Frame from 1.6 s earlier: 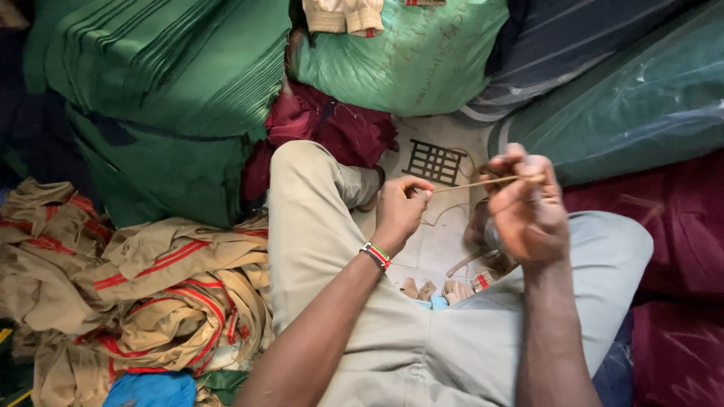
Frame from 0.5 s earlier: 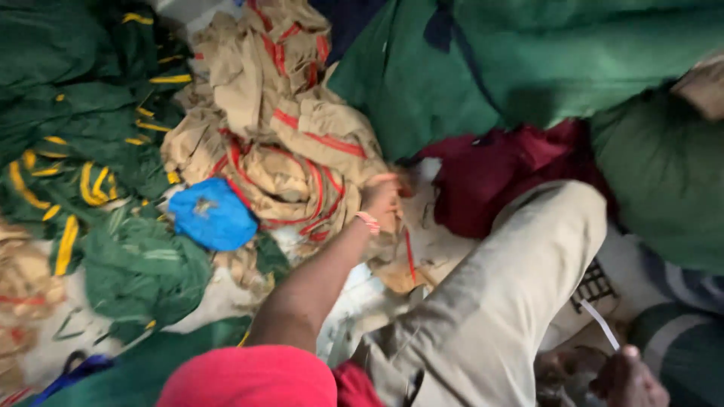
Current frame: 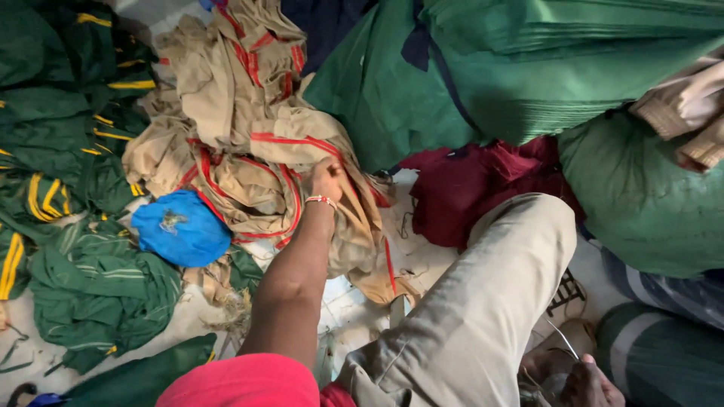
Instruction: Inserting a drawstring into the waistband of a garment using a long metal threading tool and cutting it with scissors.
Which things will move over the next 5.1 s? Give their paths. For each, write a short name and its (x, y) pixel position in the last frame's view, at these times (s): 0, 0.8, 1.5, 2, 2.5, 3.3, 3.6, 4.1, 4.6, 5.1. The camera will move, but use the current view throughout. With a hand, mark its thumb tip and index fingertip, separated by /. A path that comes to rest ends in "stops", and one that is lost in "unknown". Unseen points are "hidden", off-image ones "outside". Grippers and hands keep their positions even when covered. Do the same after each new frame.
tan trousers with red stripes: (348, 215) (674, 384) outside (647, 404) outside outside outside outside outside outside
thin tan drawstring: (566, 341) hidden hidden hidden hidden outside outside outside outside outside
left hand: (331, 158)/(330, 155) outside (722, 268)/outside (682, 234)/(656, 219) (623, 356)/(666, 388) (648, 368)/(701, 374) outside (679, 404)/(714, 377) (565, 362)/(559, 339) (621, 365)/(633, 352)
right hand: (589, 356)/(578, 361) (669, 384)/(638, 374) outside (638, 348)/(633, 356) outside/(699, 399) outside outside outside outside outside

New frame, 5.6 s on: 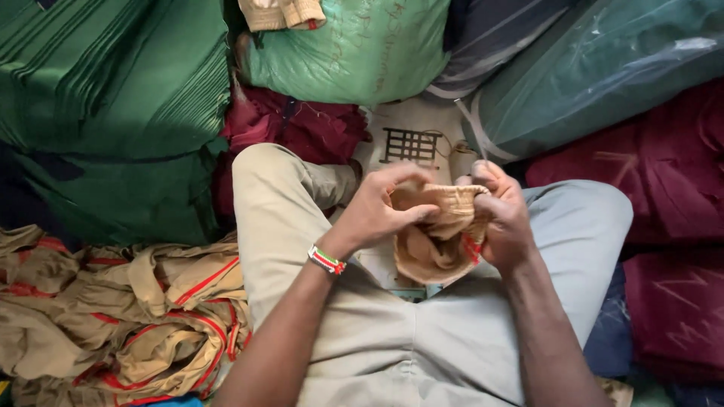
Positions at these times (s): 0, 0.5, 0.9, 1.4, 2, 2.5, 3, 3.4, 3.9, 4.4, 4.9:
tan trousers with red stripes: (438, 232) (450, 239) (414, 221) (397, 226) (401, 225) (405, 220) (415, 220) (405, 241) (394, 237) (396, 242) (391, 237)
large black-handled scissors: hidden hidden (551, 317) (551, 317) (552, 325) (545, 329) (512, 261) (449, 131) (416, 157) (400, 178) (372, 175)
thin tan drawstring: (475, 136) (515, 143) (606, 234) (559, 315) (570, 311) (570, 311) (555, 277) (534, 228) (515, 225) (530, 240) (493, 236)
left hand: (436, 215)/(435, 188) (447, 207)/(445, 194) (399, 185)/(400, 186) (382, 194)/(384, 198) (385, 197)/(388, 203) (391, 190)/(394, 196) (406, 190)/(409, 187) (398, 197)/(408, 195) (412, 179)/(405, 170) (416, 179)/(423, 189) (378, 161)/(392, 167)
right hand: (474, 208)/(494, 188) (512, 171)/(501, 176) (716, 246)/(710, 251) (593, 307)/(593, 303) (562, 342)/(570, 349) (520, 361)/(525, 353) unknown

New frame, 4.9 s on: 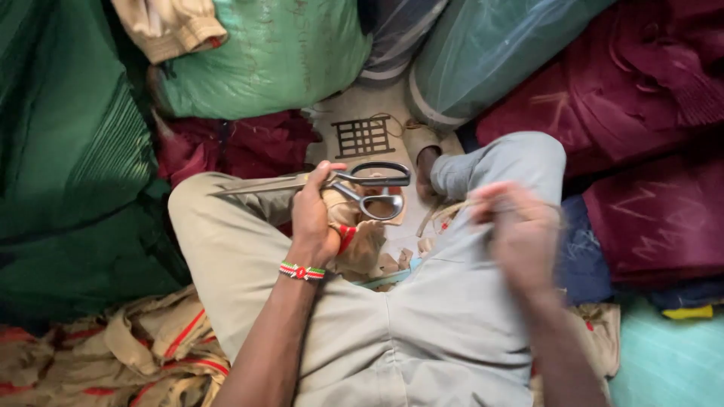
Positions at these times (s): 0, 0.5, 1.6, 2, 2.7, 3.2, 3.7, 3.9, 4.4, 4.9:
tan trousers with red stripes: (358, 235) (365, 225) (352, 234) (349, 230) (375, 236) (379, 222) (351, 230) (334, 222) (336, 219) (340, 213)
large black-handled scissors: (322, 181) (322, 179) (326, 180) (368, 146) (380, 121) (402, 112) (361, 152) (348, 184) (346, 191) (350, 174)
thin tan drawstring: (464, 208) (681, 306) hidden hidden hidden hidden hidden hidden hidden hidden
left hand: (325, 166)/(341, 168) (319, 167)/(336, 167) (352, 184)/(364, 177) (343, 172)/(351, 155) (376, 224)/(376, 194) (364, 202)/(368, 192) (350, 189)/(346, 180) (317, 186)/(310, 173) (310, 191)/(308, 171) (329, 181)/(328, 171)
right hand: (503, 197)/(483, 198) outside (378, 227)/(376, 189) (370, 227)/(379, 189) (384, 191)/(397, 179) (391, 184)/(409, 172) (365, 217)/(382, 199) (368, 244)/(397, 213) (360, 252)/(395, 219) (360, 225)/(388, 215)

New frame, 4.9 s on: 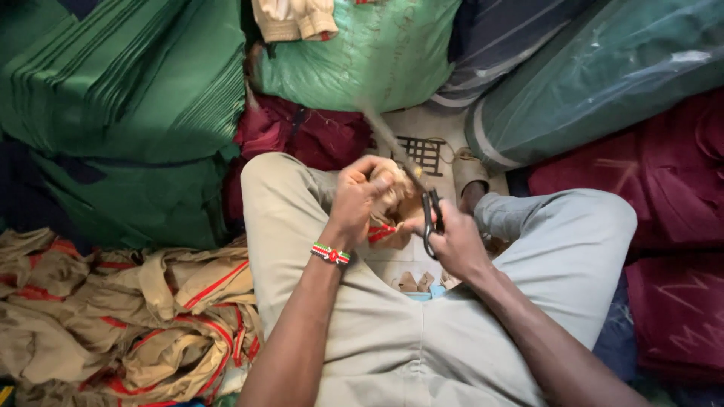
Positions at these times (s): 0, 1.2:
tan trousers with red stripes: (394, 209) (422, 240)
large black-handled scissors: (415, 175) (477, 135)
left hand: (393, 176)/(395, 167) (439, 232)/(435, 199)
right hand: (405, 226)/(433, 224) (444, 198)/(458, 192)

